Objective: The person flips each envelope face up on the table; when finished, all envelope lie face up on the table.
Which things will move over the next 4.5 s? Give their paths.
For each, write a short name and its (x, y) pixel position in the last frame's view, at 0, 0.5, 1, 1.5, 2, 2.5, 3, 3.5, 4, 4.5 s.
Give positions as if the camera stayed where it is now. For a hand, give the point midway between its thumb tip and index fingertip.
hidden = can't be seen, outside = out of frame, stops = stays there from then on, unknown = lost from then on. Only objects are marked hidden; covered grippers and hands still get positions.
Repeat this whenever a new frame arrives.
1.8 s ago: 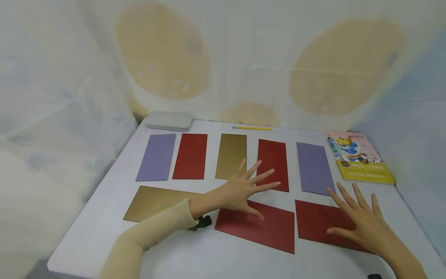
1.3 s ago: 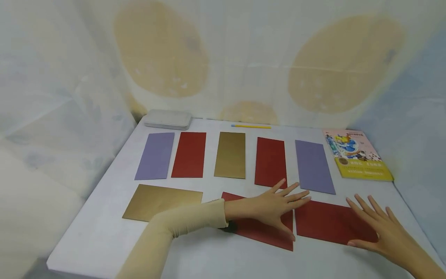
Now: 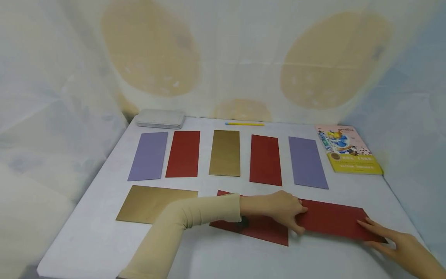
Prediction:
left hand: (306, 222) (315, 220) (313, 209) (308, 199) (302, 199) (300, 200) (295, 209) (296, 209) (280, 213) (247, 215)
right hand: (364, 236) (385, 228) (381, 215) (369, 207) (363, 209) (360, 213) (360, 222) (360, 220) (350, 216) (322, 218)

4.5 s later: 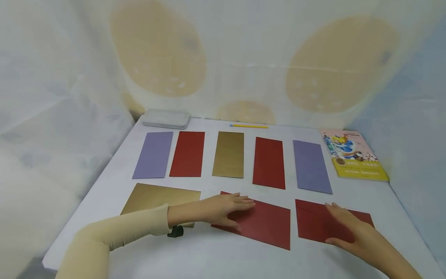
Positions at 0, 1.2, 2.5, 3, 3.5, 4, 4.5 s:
red envelope: (253, 219) (253, 219) (249, 215) (250, 210) (250, 206) stops
left hand: (249, 217) (220, 214) (214, 212) (221, 201) (222, 194) (222, 188) (221, 188)
right hand: (325, 222) (283, 233) (287, 225) (285, 211) (284, 201) (281, 196) (277, 196)

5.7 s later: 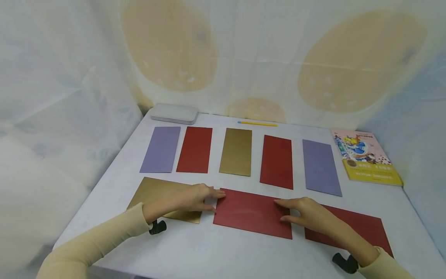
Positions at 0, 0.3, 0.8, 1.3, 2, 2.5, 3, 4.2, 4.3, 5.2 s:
gold envelope: (169, 198) (169, 198) (169, 198) (169, 198) (169, 198) (169, 198) (169, 199) (163, 195) (164, 195) (171, 185)
left hand: (221, 204) (219, 205) (205, 203) (178, 201) (147, 203) (144, 201) (146, 200) (139, 192) (139, 191) (145, 176)
right hand: (279, 212) (274, 209) (255, 201) (226, 197) (197, 199) (186, 204) (189, 209) (188, 204) (189, 203) (195, 177)

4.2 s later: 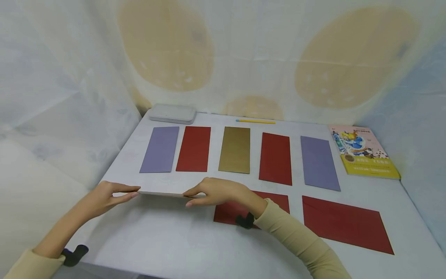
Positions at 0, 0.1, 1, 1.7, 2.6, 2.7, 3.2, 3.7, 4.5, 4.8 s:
gold envelope: (163, 194) (163, 194) (171, 184) (173, 191) (176, 197) stops
left hand: (139, 192) (139, 191) (144, 176) (153, 178) (159, 182) (157, 182) (154, 194) (152, 190) (148, 171) (152, 165)
right hand: (188, 203) (188, 202) (194, 176) (199, 179) (203, 185) (204, 187) (205, 196) (204, 191) (190, 170) (184, 164)

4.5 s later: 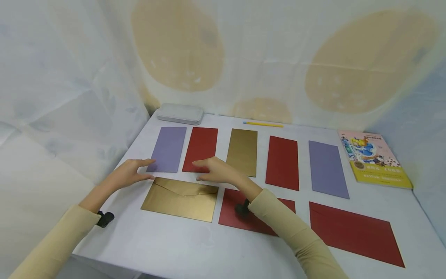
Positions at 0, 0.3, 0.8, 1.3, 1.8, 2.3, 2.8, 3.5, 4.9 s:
purple envelope: (167, 149) (167, 149) (167, 149) (168, 149) (169, 148) (171, 146) (171, 140) (164, 145) (167, 147)
left hand: (155, 170) (159, 164) (162, 163) (162, 163) (165, 163) (168, 162) (166, 157) (156, 155) (152, 160)
right hand: (196, 171) (190, 165) (184, 162) (180, 162) (178, 156) (179, 152) (171, 145) (168, 161) (174, 169)

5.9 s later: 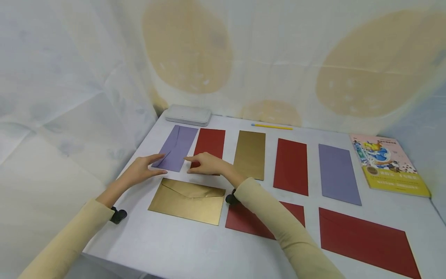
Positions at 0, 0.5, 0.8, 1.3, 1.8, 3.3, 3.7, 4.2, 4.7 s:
red envelope: (208, 151) (208, 151) (208, 151) (208, 151) (208, 152) (216, 145) (212, 145) (207, 147) (210, 149)
left hand: (167, 164) (186, 168) (198, 169) (203, 162) (204, 163) (214, 157) (208, 155) (200, 156) (201, 159)
right hand: (187, 165) (205, 164) (219, 161) (222, 159) (221, 158) (216, 145) (215, 153) (216, 162) (217, 166)

